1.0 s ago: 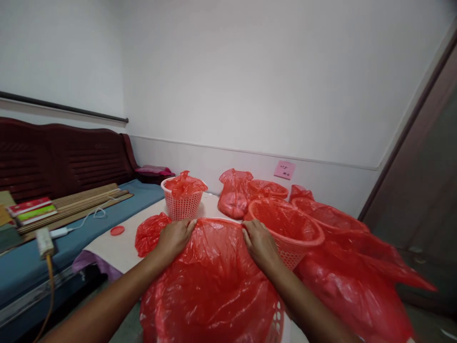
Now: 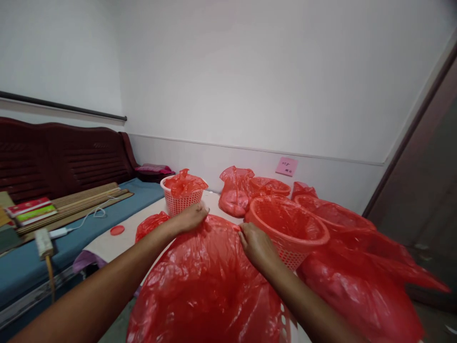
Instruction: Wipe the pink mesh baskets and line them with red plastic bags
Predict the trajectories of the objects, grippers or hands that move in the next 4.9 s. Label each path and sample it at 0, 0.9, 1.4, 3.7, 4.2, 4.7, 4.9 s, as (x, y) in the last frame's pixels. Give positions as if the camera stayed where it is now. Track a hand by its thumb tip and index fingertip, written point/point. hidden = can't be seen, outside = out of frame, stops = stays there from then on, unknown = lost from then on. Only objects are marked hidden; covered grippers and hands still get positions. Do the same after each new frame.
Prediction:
pale pink mesh basket: (216, 293) (218, 291) (220, 284) (227, 277) stops
red plastic liner bag: (208, 283) (210, 283) (212, 276) (224, 265) stops
left hand: (214, 211)/(212, 217) (206, 213)/(204, 215) (210, 215)/(208, 218) (178, 225)/(177, 234) (179, 225)/(175, 237) (182, 225)/(178, 233) (177, 230)/(177, 238)
right hand: (241, 231)/(241, 236) (244, 225)/(241, 229) (243, 216)/(249, 227) (260, 241)/(261, 249) stops

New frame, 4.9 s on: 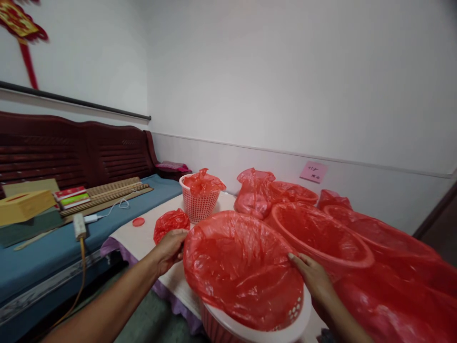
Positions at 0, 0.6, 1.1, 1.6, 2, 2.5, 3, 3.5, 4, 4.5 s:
pale pink mesh basket: (247, 291) (235, 269) (230, 268) stops
red plastic liner bag: (243, 271) (234, 246) (230, 244) (230, 248) (228, 251) (229, 247) (229, 252) (229, 257) (229, 260) (231, 253)
left hand: (196, 229)/(196, 238) (199, 224)/(204, 228) (182, 243)/(188, 245) (191, 272)/(190, 265) (194, 282)/(196, 271) (209, 287)/(200, 283) (212, 297)/(202, 292) (222, 300)/(213, 293) (204, 294)/(197, 292) (204, 271)/(202, 272)
right hand: (287, 252)/(289, 264) (277, 241)/(281, 251) (271, 237)/(273, 246) (281, 249)/(276, 251) (280, 252)/(278, 252) (283, 257)/(285, 264) (280, 257)/(284, 264) (284, 265)/(287, 270) (279, 277)/(282, 277) (284, 270)/(285, 271)

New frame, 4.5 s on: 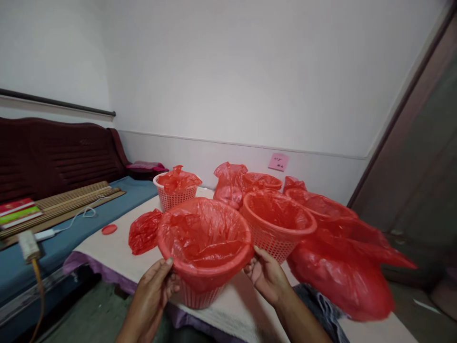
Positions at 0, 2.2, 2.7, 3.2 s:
pale pink mesh basket: (204, 254) (200, 275) (197, 278) (203, 273)
red plastic liner bag: (204, 241) (199, 270) (197, 273) (203, 268)
right hand: (251, 247)/(252, 248) (261, 265)/(252, 256) (259, 297)/(255, 302) (218, 335)/(208, 322)

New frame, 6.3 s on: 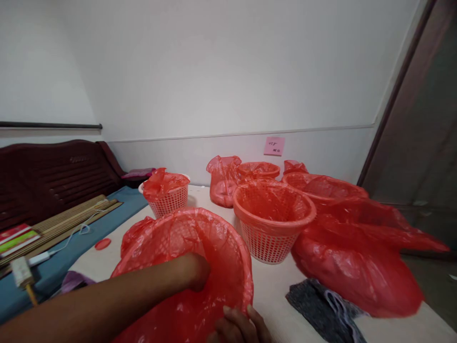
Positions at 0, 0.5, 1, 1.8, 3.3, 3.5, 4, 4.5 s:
pale pink mesh basket: hidden (185, 285) (205, 278) (198, 276) (193, 276) (191, 277) (183, 278) (177, 280)
red plastic liner bag: hidden (185, 282) (205, 271) (207, 252) (198, 256) (194, 259) (187, 258) (180, 261)

